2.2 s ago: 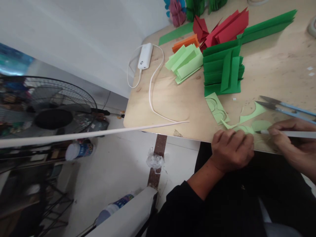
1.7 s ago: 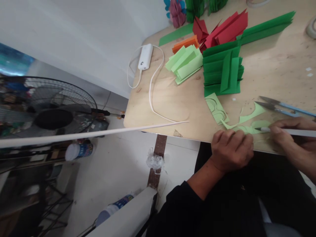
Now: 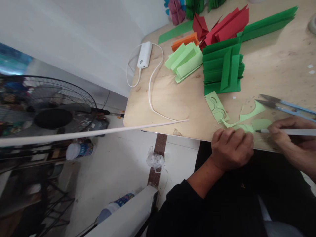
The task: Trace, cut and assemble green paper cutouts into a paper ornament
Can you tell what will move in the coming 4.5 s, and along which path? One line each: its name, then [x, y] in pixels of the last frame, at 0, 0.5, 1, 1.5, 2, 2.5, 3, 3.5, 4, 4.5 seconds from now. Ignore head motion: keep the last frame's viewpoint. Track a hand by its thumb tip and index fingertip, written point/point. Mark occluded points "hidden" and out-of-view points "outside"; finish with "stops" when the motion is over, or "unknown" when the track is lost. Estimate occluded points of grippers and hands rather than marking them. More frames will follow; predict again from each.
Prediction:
white pen: [290, 132] [290, 132] [292, 132] [290, 129] [285, 129] stops
right hand: [274, 128]/[274, 130] [272, 128]/[274, 130] [274, 129]/[276, 132] [273, 126]/[276, 128] [264, 125]/[265, 125] [261, 127]/[261, 125] [260, 128]/[259, 126] [260, 128]/[261, 126] [260, 127]/[263, 126] [263, 127]/[265, 126]

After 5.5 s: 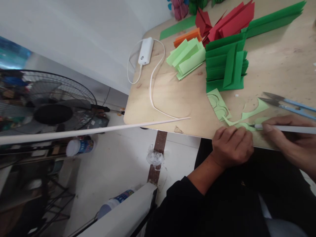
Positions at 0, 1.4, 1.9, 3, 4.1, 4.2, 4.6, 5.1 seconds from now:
white pen: [286, 128] [285, 129] [285, 130] [284, 129] [300, 123] [302, 123] [315, 144] [314, 154]
left hand: [251, 141]/[250, 134] [251, 142]/[250, 134] [248, 143]/[249, 133] [249, 143]/[249, 134] [251, 142]/[251, 134] [251, 143]/[251, 134] [249, 144]/[252, 137] [238, 139]/[241, 129]
right hand: [264, 125]/[268, 126] [265, 126]/[270, 127] [267, 127]/[270, 128] [265, 125]/[270, 126] [283, 122]/[280, 114] [286, 122]/[283, 111] [280, 127]/[274, 113] [275, 133]/[274, 119]

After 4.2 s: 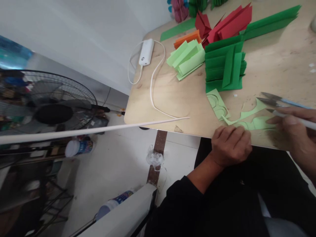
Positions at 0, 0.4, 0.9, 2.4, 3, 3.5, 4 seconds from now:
white pen: [296, 120] [309, 140] [307, 150] hidden hidden hidden hidden
light green lobed paper cutout: [256, 124] [257, 124] [256, 126] [263, 135] [262, 129] [282, 119] [261, 107]
left hand: [249, 141]/[249, 134] [247, 143]/[250, 136] [237, 137]/[240, 128] [247, 137]/[250, 131] [244, 133]/[255, 123] [256, 119]/[279, 94] [272, 121]/[257, 122]
right hand: [282, 121]/[280, 110] [277, 126]/[271, 113] [272, 131]/[271, 118] unknown

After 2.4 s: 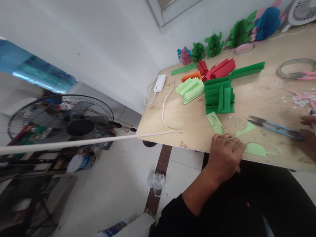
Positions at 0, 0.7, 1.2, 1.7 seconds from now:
light green lobed paper cutout: [254, 149] [252, 144] [259, 135] [245, 126]
left hand: [241, 152]/[244, 146] [238, 147]/[246, 139] [242, 134]/[252, 117] [251, 136]/[243, 137]

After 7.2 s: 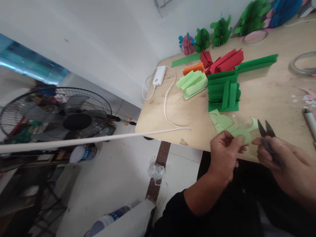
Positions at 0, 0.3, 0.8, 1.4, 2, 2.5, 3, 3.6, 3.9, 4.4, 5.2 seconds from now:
blue thread snips: [270, 143] [263, 153] [260, 152] [259, 151] [259, 151] [259, 150] [256, 148] [257, 149] [261, 151] [267, 141] hidden
light green lobed paper cutout: [237, 132] [238, 132] [239, 132] [239, 131] [238, 131] [238, 131] [236, 129] [236, 129] [240, 133] [242, 137] [247, 149]
left hand: [247, 134]/[239, 144] [248, 133]/[239, 144] [249, 132]/[242, 144] [250, 131]/[241, 144] [249, 132]/[242, 143] [247, 134]/[242, 143] [245, 132]/[238, 141] [247, 130]/[239, 141] [251, 137]/[241, 146] [248, 141]/[240, 147] [249, 144]/[241, 151]
right hand: [272, 139]/[260, 147] [264, 144]/[257, 158] [262, 144]/[257, 164] [267, 142]/[252, 158] [265, 143]/[256, 163] [266, 141]/[254, 159] [262, 141]/[255, 163] [258, 142]/[252, 157] [262, 144]/[254, 158] [252, 150]/[261, 156] unknown

